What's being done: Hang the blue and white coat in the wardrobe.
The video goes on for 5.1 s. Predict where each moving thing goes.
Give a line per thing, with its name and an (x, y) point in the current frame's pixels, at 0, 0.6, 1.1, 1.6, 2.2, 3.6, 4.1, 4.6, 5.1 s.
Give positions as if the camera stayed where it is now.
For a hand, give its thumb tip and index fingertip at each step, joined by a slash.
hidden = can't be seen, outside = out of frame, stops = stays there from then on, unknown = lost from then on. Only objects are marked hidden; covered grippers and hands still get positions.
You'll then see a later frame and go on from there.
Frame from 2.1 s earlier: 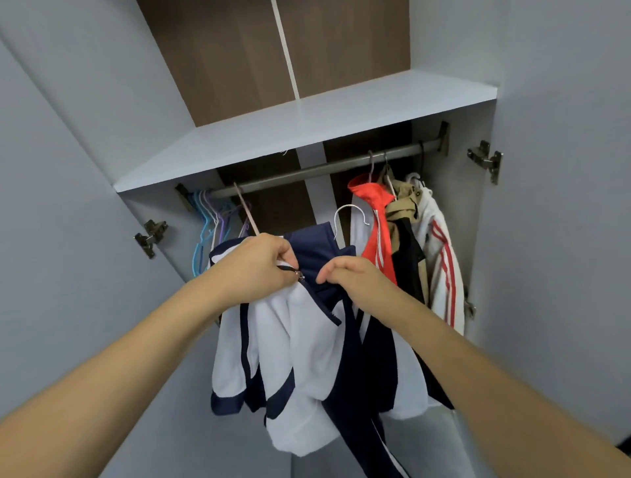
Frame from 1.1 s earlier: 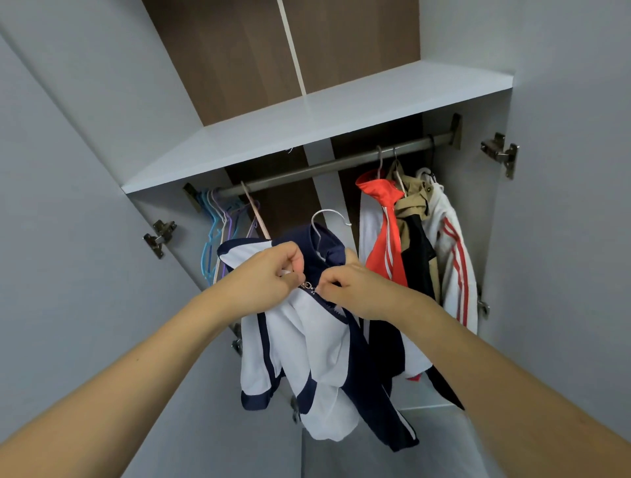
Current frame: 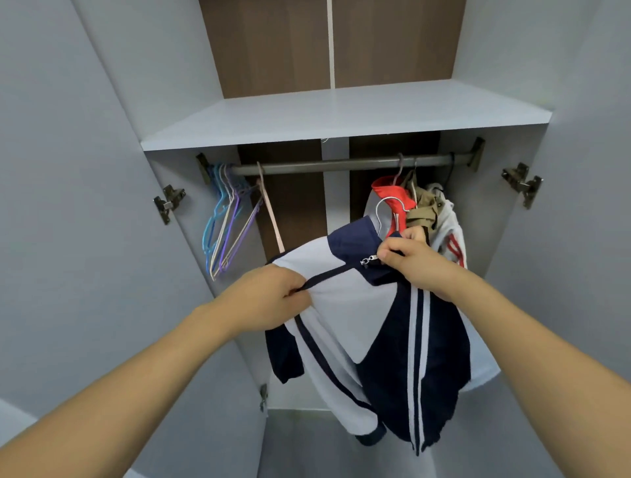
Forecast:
navy and white jacket on a hanger: (373, 330) (328, 354) (334, 353) (331, 365) (350, 352) (297, 310) (338, 242) (367, 251) (373, 257)
left hand: (304, 291)/(283, 303) (310, 260)/(310, 279) (271, 264)/(254, 282) (309, 298)/(294, 292) (296, 273)/(298, 249) (292, 328)/(295, 327) unknown
right hand: (378, 252)/(378, 264) (352, 278)/(364, 288) (345, 265)/(357, 277) (320, 245)/(331, 254) (324, 223)/(333, 237) (306, 204)/(301, 189) (353, 187)/(351, 182) (380, 204)/(373, 195) (398, 203)/(391, 193)

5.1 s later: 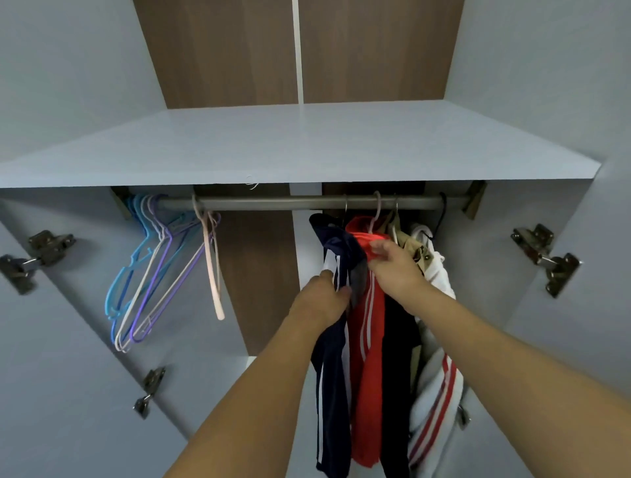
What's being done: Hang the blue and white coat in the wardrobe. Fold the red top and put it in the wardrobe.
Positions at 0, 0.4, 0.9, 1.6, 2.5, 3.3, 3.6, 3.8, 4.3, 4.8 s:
navy and white jacket on a hanger: (333, 340) (307, 368) (307, 368) (307, 368) hidden hidden hidden hidden hidden hidden
left hand: (346, 286)/(331, 280) (335, 313)/(328, 287) outside/(398, 429) unknown
right hand: (371, 261)/(363, 246) (420, 343)/(420, 307) outside unknown

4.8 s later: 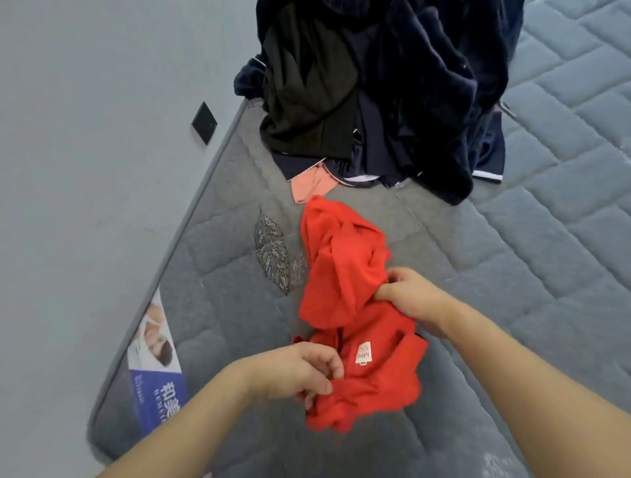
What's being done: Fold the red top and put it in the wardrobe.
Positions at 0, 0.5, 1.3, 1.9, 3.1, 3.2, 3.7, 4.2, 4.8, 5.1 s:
red polo shirt: (355, 315) (494, 397) (432, 371) (364, 427) (456, 336) (455, 335) (449, 274) (471, 307) (461, 391) (431, 404)
left hand: (328, 392)/(335, 385) (364, 413)/(370, 418) (321, 338)/(322, 347) (270, 391)/(262, 376) (344, 327)/(299, 321) (337, 311)/(322, 309) (340, 294)/(351, 297) (379, 308)/(386, 312) (311, 414)/(325, 414) (257, 425)/(249, 416)
right hand: (372, 300)/(364, 292) (509, 321)/(477, 314) (449, 344)/(456, 321) (352, 347)/(352, 314) (510, 344)/(565, 355) (523, 332)/(550, 345) (488, 328)/(497, 337) (531, 363)/(533, 359) outside outside

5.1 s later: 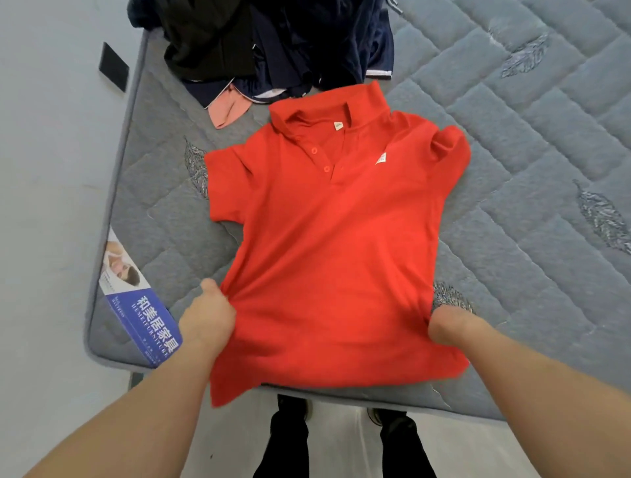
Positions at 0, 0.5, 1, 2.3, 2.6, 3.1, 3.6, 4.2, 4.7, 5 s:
red polo shirt: (337, 251) (337, 248) (339, 215) (332, 211) (317, 225) (311, 213) (333, 229) (343, 222) (333, 225) (330, 226)
left hand: (217, 300)/(211, 297) (283, 204)/(276, 198) (303, 101)/(292, 99) (290, 155)/(297, 142) (209, 183)/(177, 203) (216, 158)/(211, 144) (350, 173)/(335, 146) (444, 212)/(445, 196) (382, 197)/(388, 187) (393, 171)/(372, 180)
right hand: (438, 331)/(438, 328) (393, 190)/(400, 182) (409, 132)/(420, 136) (383, 161)/(376, 149) (278, 155)/(279, 133) (265, 112)/(268, 103) (440, 149)/(474, 145) (489, 157)/(487, 152) (448, 121)/(444, 118) (401, 142)/(398, 126)

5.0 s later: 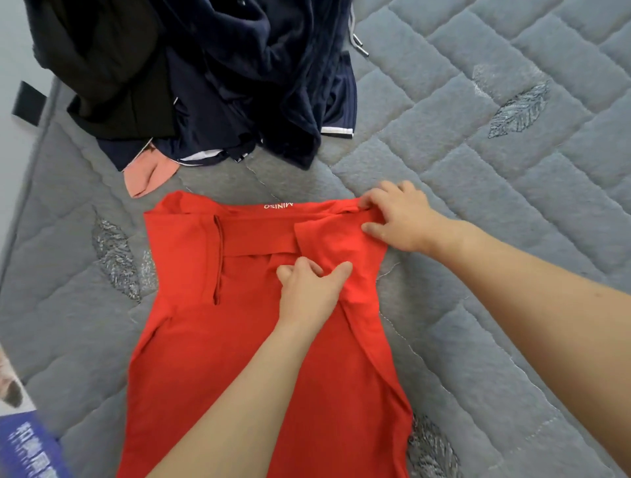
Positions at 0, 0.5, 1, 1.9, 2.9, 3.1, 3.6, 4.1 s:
red polo shirt: (266, 340) (267, 326) (258, 325) (268, 365) (267, 365) (259, 374) (265, 372) (267, 361)
left hand: (348, 267)/(324, 273) (336, 273)/(324, 255) (303, 228)/(289, 221) (229, 394)/(217, 348) outside/(202, 468) (158, 419)/(142, 392) (207, 375)/(204, 324) outside
right hand: (362, 223)/(360, 200) (356, 199)/(369, 183) (350, 198)/(358, 182) (347, 367)/(381, 351) outside/(365, 475) outside (301, 385)/(323, 336) outside

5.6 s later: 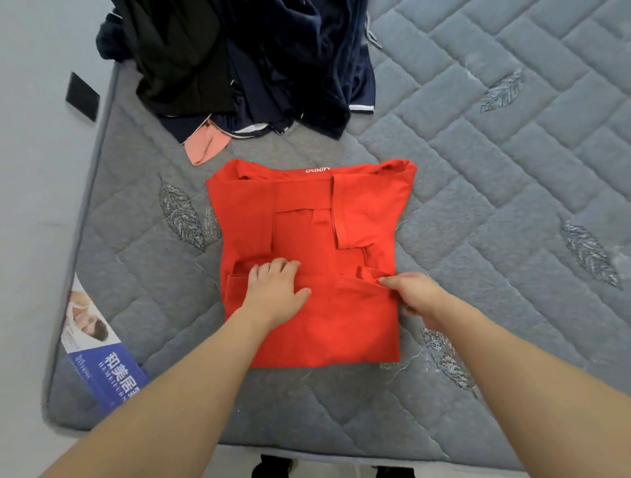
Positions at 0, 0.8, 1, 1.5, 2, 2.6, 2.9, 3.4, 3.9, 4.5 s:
red polo shirt: (311, 266) (312, 264) (312, 262) (314, 255) (316, 258) (316, 229) (321, 221) (318, 217) (313, 229) (317, 232)
left hand: (308, 288)/(299, 263) (301, 277)/(300, 274) (295, 279)/(300, 274) (297, 271)/(291, 267) (244, 287)/(239, 294) (209, 189)/(222, 203) (233, 166)/(230, 181) (255, 243)/(247, 246) (212, 242)/(207, 256) (243, 175)/(248, 180)
right hand: (378, 282)/(389, 285) (383, 288)/(386, 270) (369, 293)/(363, 282) (379, 245)/(384, 244) (370, 264)/(369, 256) (383, 171)/(377, 184) (386, 139)/(394, 159) (385, 225)/(390, 240) (405, 236)/(409, 257) (372, 162)/(371, 170)

